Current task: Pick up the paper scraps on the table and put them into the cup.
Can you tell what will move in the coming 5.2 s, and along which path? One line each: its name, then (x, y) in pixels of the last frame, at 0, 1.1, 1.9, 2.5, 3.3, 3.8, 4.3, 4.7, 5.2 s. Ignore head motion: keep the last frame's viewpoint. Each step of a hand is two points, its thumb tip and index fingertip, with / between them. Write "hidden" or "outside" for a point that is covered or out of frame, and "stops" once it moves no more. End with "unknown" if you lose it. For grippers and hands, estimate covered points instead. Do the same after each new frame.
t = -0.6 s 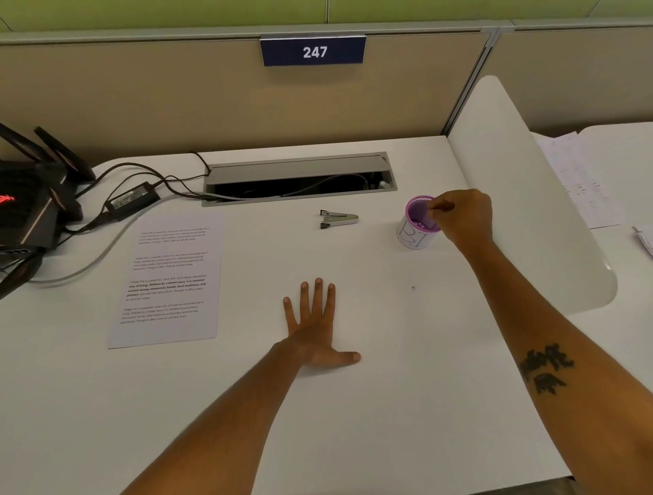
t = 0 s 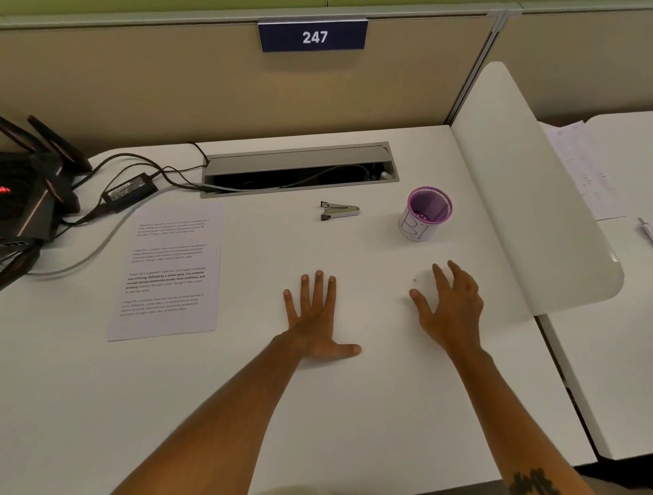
right hand: (417, 293)/(437, 270) (404, 288)/(411, 273) (411, 280)/(410, 281) (430, 264)/(423, 266) (440, 203)/(436, 200) (432, 241)/(433, 237) (390, 301)/(413, 281) (405, 289)/(409, 280) (405, 282)/(402, 273)

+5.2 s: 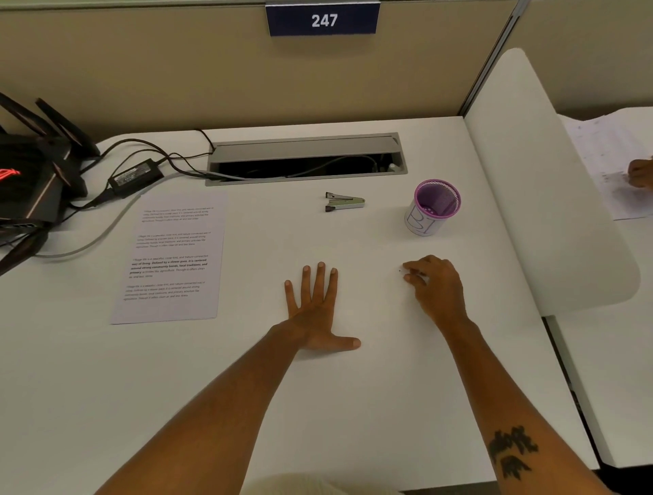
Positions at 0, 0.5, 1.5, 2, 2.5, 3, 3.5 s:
tiny paper scrap: (400, 269) (398, 271) (402, 269) (442, 195) hidden hidden hidden
left hand: (360, 345)/(332, 271) (360, 346)/(332, 271) (360, 345)/(333, 271) (360, 345)/(333, 271) (360, 346)/(332, 271) (360, 346)/(332, 272) (290, 331)/(264, 281)
right hand: (409, 277)/(406, 267) (403, 274)/(400, 270) (422, 273)/(410, 273) (456, 196)/(450, 199) (458, 193)/(447, 191) (460, 203)/(452, 200) (433, 226)/(432, 222)

